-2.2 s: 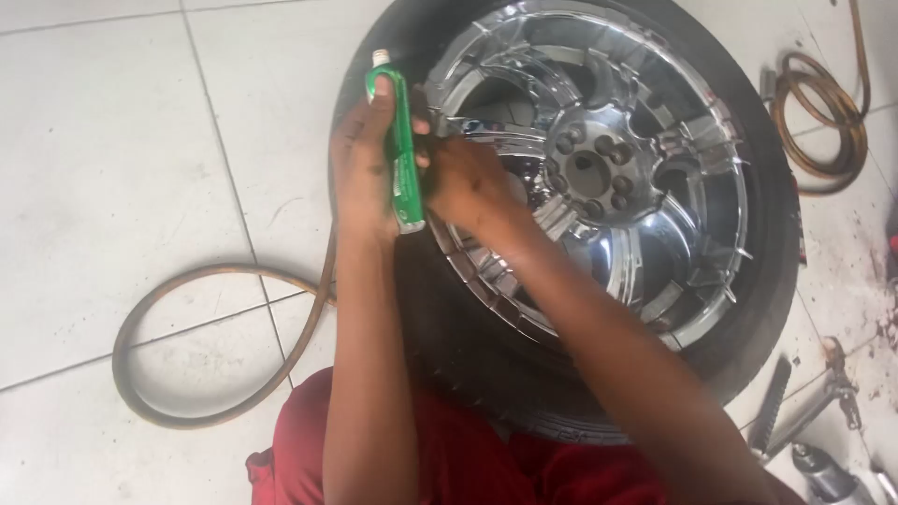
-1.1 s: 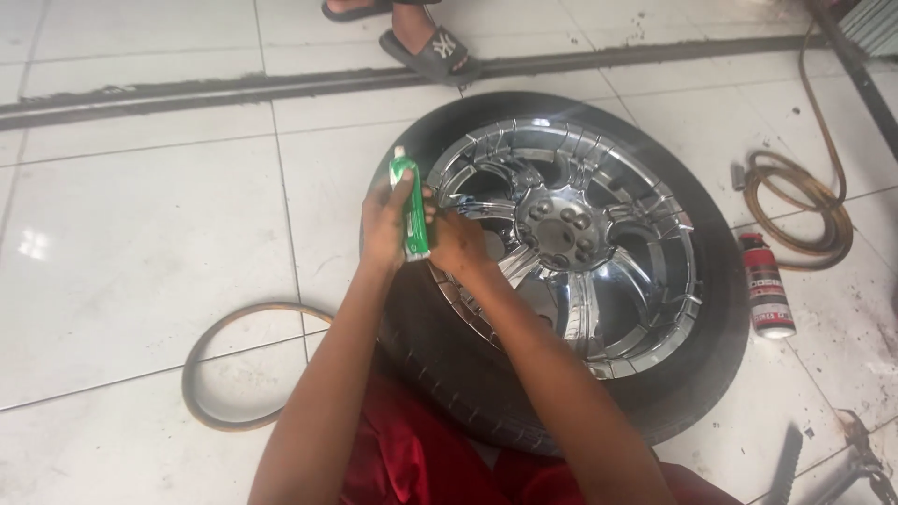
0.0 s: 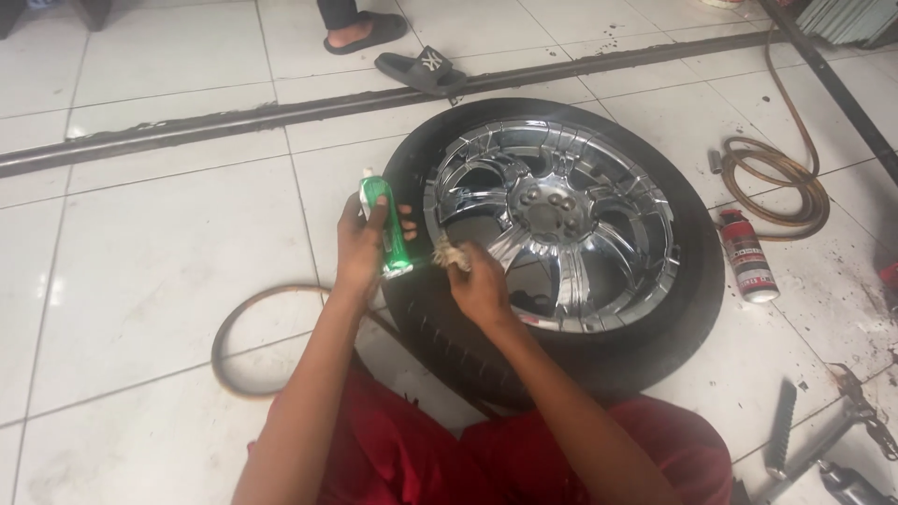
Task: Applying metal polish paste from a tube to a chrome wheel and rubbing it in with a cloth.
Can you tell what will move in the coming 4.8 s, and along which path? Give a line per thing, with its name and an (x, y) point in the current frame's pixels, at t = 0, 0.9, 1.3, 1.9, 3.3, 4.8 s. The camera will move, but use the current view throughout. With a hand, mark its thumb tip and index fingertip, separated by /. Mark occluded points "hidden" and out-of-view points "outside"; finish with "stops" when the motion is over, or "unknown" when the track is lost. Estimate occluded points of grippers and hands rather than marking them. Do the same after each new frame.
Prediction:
green metal polish tube: (386, 224) (375, 197) (379, 193) stops
beige polishing cloth: (450, 257) (422, 212) (423, 207) (420, 193) (444, 261) (443, 254)
left hand: (383, 195)/(388, 191) (368, 173)/(376, 172) (370, 167)/(377, 166) (371, 161)/(375, 157) (377, 166)/(379, 163) (379, 166)/(377, 160)
right hand: (452, 264)/(459, 244) (424, 219)/(419, 210) (417, 219)/(420, 208) (417, 203)/(420, 183) (451, 265)/(449, 252) (428, 308)/(454, 253)

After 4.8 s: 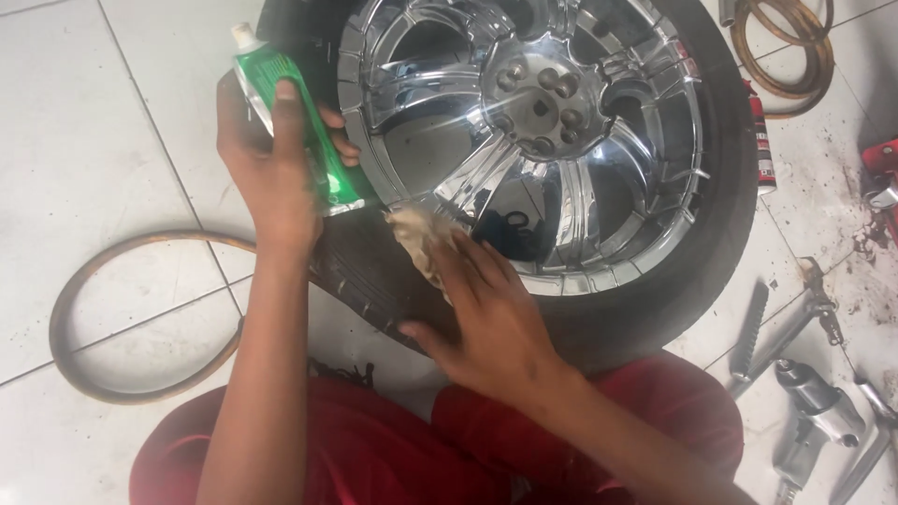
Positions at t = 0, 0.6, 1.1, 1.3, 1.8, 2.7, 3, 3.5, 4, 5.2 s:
green metal polish tube: (299, 126) (297, 124) (306, 130) (313, 132) (302, 132) (494, 245) (547, 312) (568, 329) (566, 324) (430, 199)
beige polishing cloth: (421, 238) (389, 205) (409, 234) (454, 274) (530, 295) (582, 275) (627, 325) (643, 363) (638, 357) hidden
left hand: (284, 82)/(277, 63) (280, 78)/(280, 68) (294, 86)/(293, 76) (296, 87)/(295, 83) (290, 88)/(291, 83) (506, 210)/(510, 190) (566, 291)/(565, 268) (573, 326)/(575, 311) (572, 321)/(566, 314) (420, 149)/(435, 160)
right hand: (408, 326)/(440, 237) (364, 288)/(389, 204) (390, 317)/(412, 230) (444, 353)/(463, 270) (531, 346)/(547, 291) (608, 221)/(582, 240) (605, 301)/(627, 260) (608, 345)/(626, 299) (607, 340)/(619, 293) (508, 236)/(557, 184)

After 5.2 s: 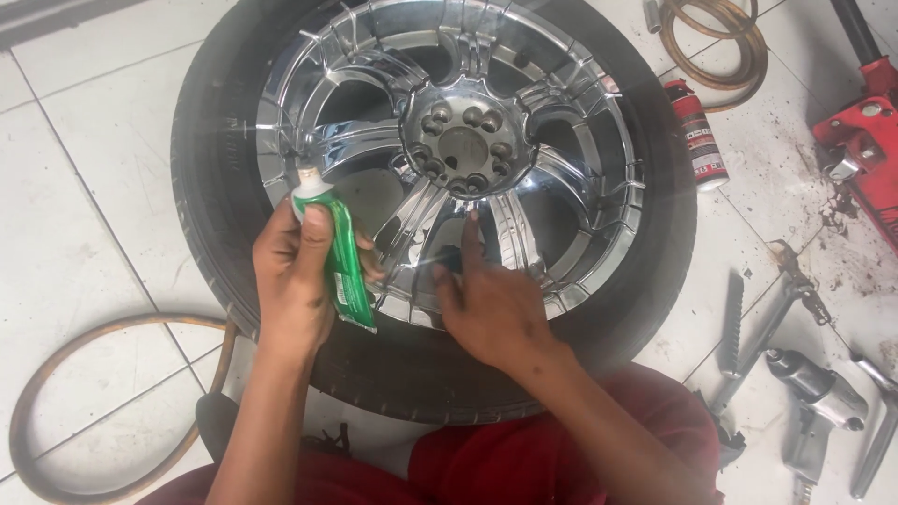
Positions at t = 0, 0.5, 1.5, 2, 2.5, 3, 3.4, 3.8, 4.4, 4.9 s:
green metal polish tube: (340, 252) (335, 250) (328, 248) (330, 249) (327, 249) (328, 243) stops
beige polishing cloth: hidden hidden hidden hidden hidden hidden hidden (456, 299) (430, 299) (445, 344)
left hand: (315, 208)/(343, 213) (316, 206)/(345, 206) (307, 205)/(343, 203) (306, 206)/(346, 191) stops
right hand: (436, 271)/(482, 211) (394, 258)/(469, 203) (392, 260)/(460, 198) (418, 276)/(461, 199) (456, 283)/(460, 218) (487, 268)/(477, 240) (495, 291)/(508, 263) (417, 250)/(460, 214) (404, 256)/(400, 268) (404, 297)/(423, 266)

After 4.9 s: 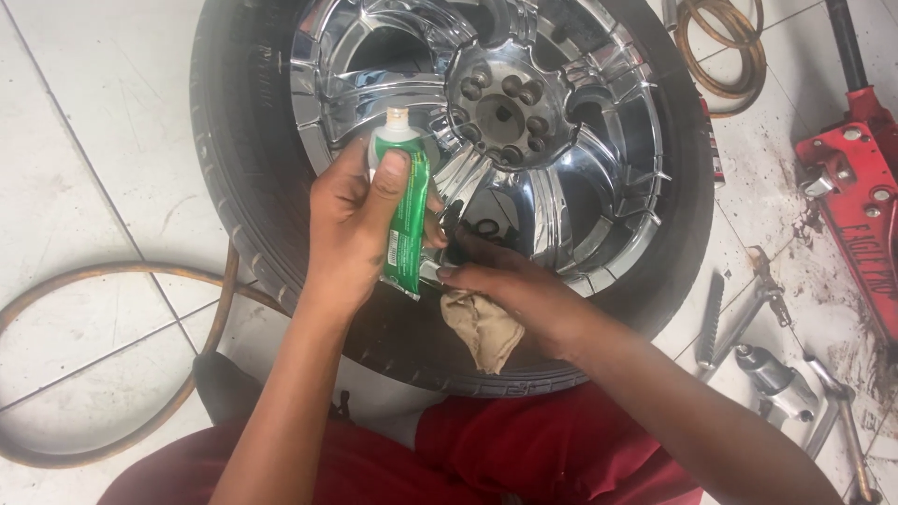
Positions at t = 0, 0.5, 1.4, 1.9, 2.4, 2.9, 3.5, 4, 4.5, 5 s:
green metal polish tube: (403, 205) (399, 205) (402, 207) (401, 210) (396, 206) (299, 166) (305, 167) (310, 169) stops
beige polishing cloth: (481, 327) (503, 320) (524, 318) hidden hidden hidden (516, 248) (472, 172) (479, 183) (437, 222)
left hand: (397, 158)/(420, 150) (394, 154)/(418, 146) (395, 159)/(417, 149) (396, 158)/(419, 151) (388, 158)/(415, 150) (261, 116)/(303, 122) (267, 111)/(314, 121) (274, 116)/(319, 123) stops
right hand: (452, 275)/(454, 244) (478, 262)/(463, 243) (515, 312)/(446, 234) (507, 285)/(445, 262) (479, 246)/(454, 206) (456, 270)/(399, 226) (498, 257)/(467, 166) (471, 193)/(473, 151) (491, 204)/(503, 149) (442, 255)/(431, 242)

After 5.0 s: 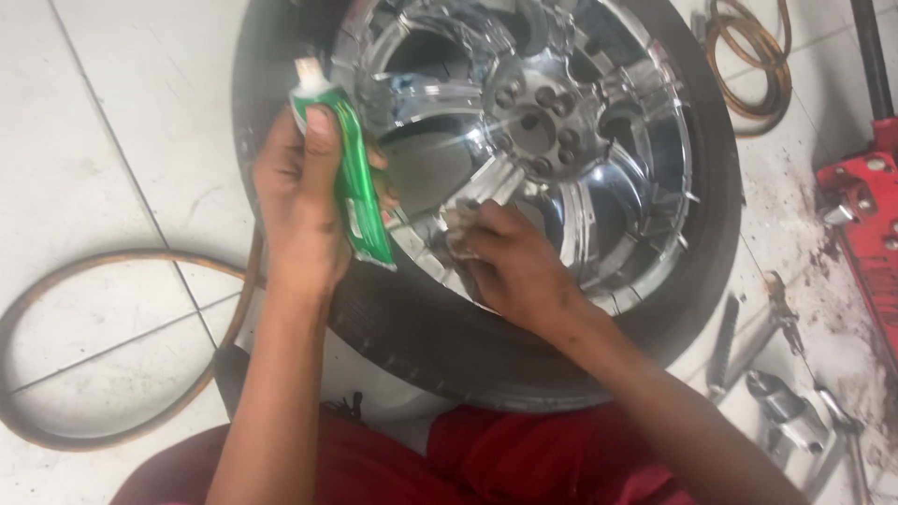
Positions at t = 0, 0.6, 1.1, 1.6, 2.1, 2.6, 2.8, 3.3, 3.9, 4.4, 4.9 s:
green metal polish tube: (349, 168) (361, 177) (411, 193) (403, 192) (402, 189) (396, 193) (389, 191) (387, 179) (385, 179) (340, 167) (255, 146)
beige polishing cloth: (460, 227) (464, 242) (482, 193) (516, 174) (468, 237) (461, 228) (452, 242) (436, 230) (443, 233) (432, 213) (443, 233)
left hand: (320, 116)/(358, 124) (322, 113)/(363, 121) (385, 134)/(426, 143) (385, 136)/(422, 152) (384, 133)/(414, 146) (372, 128)/(405, 139) (370, 125)/(401, 144) (362, 124)/(391, 133) (356, 120)/(389, 134) (304, 109)/(342, 119) (176, 88)/(232, 97)
right hand: (463, 261)/(454, 248) (489, 280)/(473, 269) (498, 221)/(487, 204) (514, 186)/(535, 180) (488, 245)/(485, 239) (482, 234)/(471, 219) (457, 247)/(455, 229) (441, 240)/(423, 217) (454, 251)/(444, 243) (461, 237)/(429, 217) (433, 251)/(411, 244)

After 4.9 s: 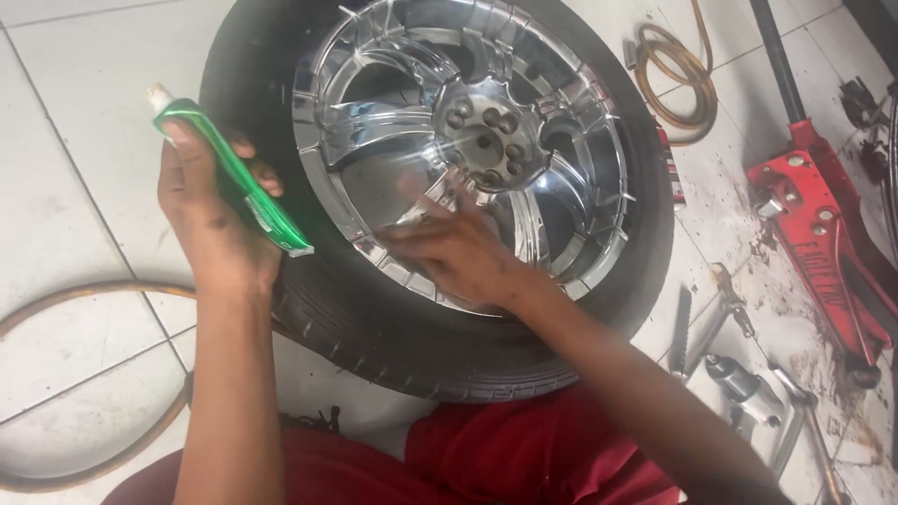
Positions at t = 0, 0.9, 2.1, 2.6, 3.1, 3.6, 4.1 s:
green metal polish tube: (232, 173) (217, 177) (223, 170) (224, 169) (224, 171) (228, 170) (327, 189)
beige polishing cloth: (414, 241) (410, 210) (459, 180) (458, 180) (468, 184) (477, 200) (459, 214)
left hand: (157, 125)/(207, 131) (152, 130)/(202, 136) (155, 130)/(205, 137) (169, 133)/(211, 139) (165, 135)/(212, 140) (176, 143)/(219, 148) (276, 141)/(304, 152)
right hand: (407, 259)/(385, 255) (396, 244)/(395, 170) (455, 233)/(468, 193) (484, 199)/(482, 171) (471, 213)/(475, 180) (483, 201)/(475, 175) (472, 221)/(466, 198)

